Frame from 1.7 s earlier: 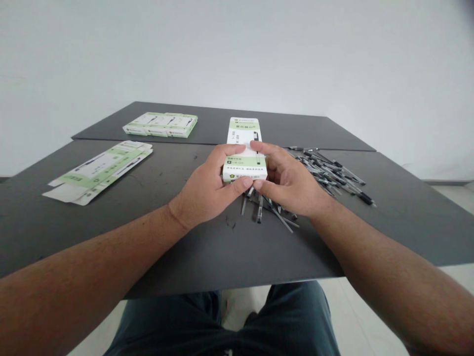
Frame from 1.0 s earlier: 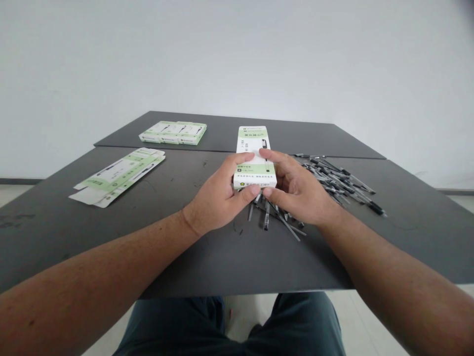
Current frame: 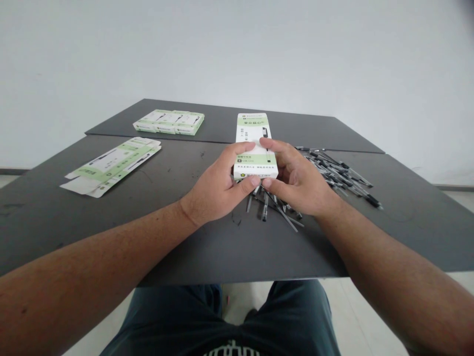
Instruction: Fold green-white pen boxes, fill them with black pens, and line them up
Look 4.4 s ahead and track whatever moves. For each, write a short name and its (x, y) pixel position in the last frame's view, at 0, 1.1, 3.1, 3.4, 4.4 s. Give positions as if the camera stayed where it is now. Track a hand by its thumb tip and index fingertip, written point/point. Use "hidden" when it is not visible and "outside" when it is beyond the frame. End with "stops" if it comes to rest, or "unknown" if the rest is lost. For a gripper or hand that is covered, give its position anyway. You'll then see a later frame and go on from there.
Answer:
filled green-white pen box: (254, 145) (254, 144) (205, 124) (202, 126) (205, 123)
left hand: (261, 180)/(255, 148) (258, 176)/(256, 151) (218, 150)/(224, 148) (222, 151)/(227, 149) (215, 154)/(216, 155)
right hand: (258, 182)/(257, 144) (260, 177)/(256, 147) (201, 132)/(209, 132) (200, 135)/(208, 133) (271, 158)/(270, 143)

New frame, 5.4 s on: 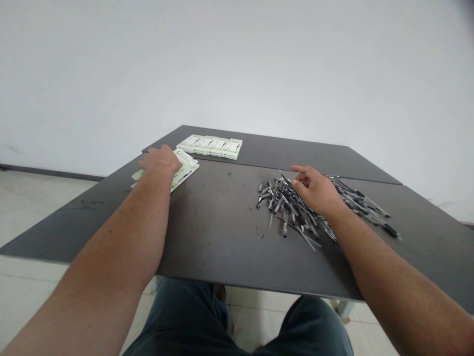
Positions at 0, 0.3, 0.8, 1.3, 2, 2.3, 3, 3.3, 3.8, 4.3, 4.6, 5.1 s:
green-white pen box with open flaps: (176, 165) (189, 152) (245, 161) (274, 186) (273, 174) (275, 174) (269, 185) (269, 184) (270, 182) (273, 174) (291, 163) (278, 211)
left hand: (194, 159)/(171, 152) (189, 151)/(180, 151) (236, 146)/(235, 149) (262, 168)/(258, 176) (261, 166)/(258, 175) (267, 163)/(269, 168) (281, 173)/(292, 176) (282, 173)/(290, 175) (286, 173)/(283, 179) (285, 170)/(283, 174) (272, 176)/(267, 177) (257, 191)/(258, 193)
right hand: (292, 182)/(289, 169) (292, 181)/(288, 169) (280, 185)/(276, 179) (275, 189)/(270, 190) (279, 186)/(282, 195) (281, 186)/(282, 194) (275, 196)/(278, 207) (276, 197)/(280, 210) (279, 200)/(276, 209) (275, 193)/(277, 197) (292, 173)/(286, 176) (312, 172)/(291, 182)

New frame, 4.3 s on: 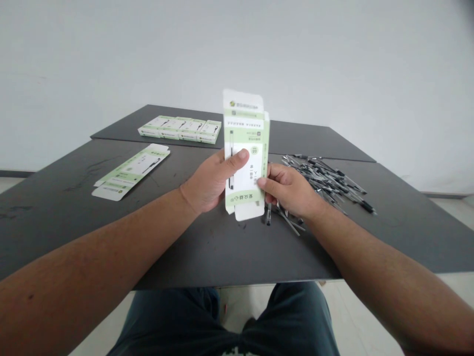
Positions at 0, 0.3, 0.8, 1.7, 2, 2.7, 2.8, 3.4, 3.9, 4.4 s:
green-white pen box with open flaps: (245, 157) (269, 143) (256, 201) (251, 162) (250, 160) (249, 161) (249, 161) (249, 163) (251, 161) (253, 160)
left hand: (259, 152)/(260, 158) (249, 160)/(244, 163) (232, 180)/(234, 182) (243, 163)/(250, 162) (242, 160)/(250, 157) (247, 160)/(250, 155) (248, 160)/(251, 155) (248, 159)/(254, 153) (247, 155)/(252, 159) (250, 161)/(253, 163)
right hand: (252, 181)/(256, 184) (271, 156)/(265, 159) (293, 153)/(271, 167) (261, 169)/(258, 175) (269, 166)/(261, 176) (262, 175)/(257, 187) (261, 175)/(259, 186) (258, 176)/(260, 185) stops

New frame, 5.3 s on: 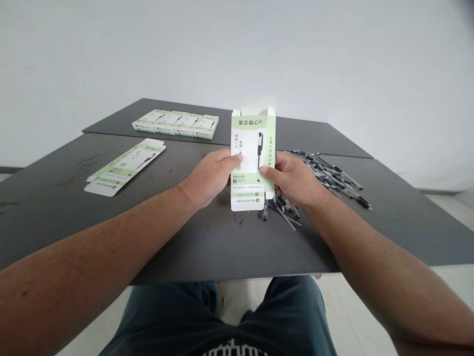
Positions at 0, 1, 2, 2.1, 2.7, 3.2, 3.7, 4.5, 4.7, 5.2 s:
green-white pen box with open flaps: (252, 154) (252, 178) (258, 204) (258, 204) (257, 193) (257, 162) (249, 143) (255, 132) (257, 132) (241, 155)
left hand: (250, 156)/(251, 161) (249, 158)/(251, 161) (259, 173)/(256, 179) (259, 168)/(254, 179) (259, 173)/(262, 175) (255, 169)/(256, 169) (248, 155)/(248, 156) (256, 160)/(250, 169) (259, 161)/(255, 167) (234, 141)/(266, 153)

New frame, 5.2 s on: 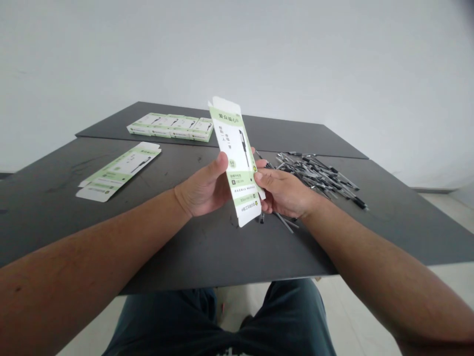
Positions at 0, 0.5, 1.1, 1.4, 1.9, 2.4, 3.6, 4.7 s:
green-white pen box with open flaps: (237, 158) (224, 154) (227, 158) (225, 155) (217, 149) (217, 144) (223, 156) (220, 155)
left hand: (229, 145)/(262, 156) (228, 129)/(248, 151) (227, 128)/(247, 146) (228, 124)/(243, 141) (227, 130)/(237, 146) (231, 139)/(241, 135) (232, 139)/(245, 149) (224, 134)/(238, 148)
right hand: (251, 172)/(248, 188) (245, 177)/(250, 192) (238, 189)/(255, 191) (239, 188)/(252, 181) (250, 178)/(253, 172) (241, 189)/(243, 178) (248, 183)/(257, 195) (232, 202)/(250, 187)

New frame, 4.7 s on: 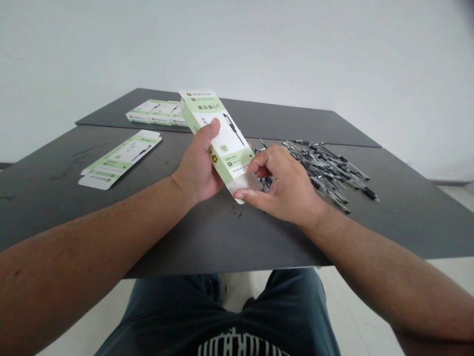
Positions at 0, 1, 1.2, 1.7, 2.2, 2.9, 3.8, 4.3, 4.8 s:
left hand: (224, 116)/(240, 132) (226, 117)/(246, 135) (208, 106)/(233, 125) (207, 109)/(224, 120) (210, 112)/(223, 119) (212, 113)/(223, 123) (211, 111)/(222, 118) (217, 112)/(225, 107) (212, 108)/(225, 104)
right hand: (233, 191)/(252, 175) (235, 189)/(252, 172) (249, 184)/(260, 171) (255, 173)/(250, 181) (250, 178)/(232, 176) (248, 176)/(240, 173) (245, 175)/(239, 175) (248, 175)/(235, 180) (247, 177)/(233, 179)

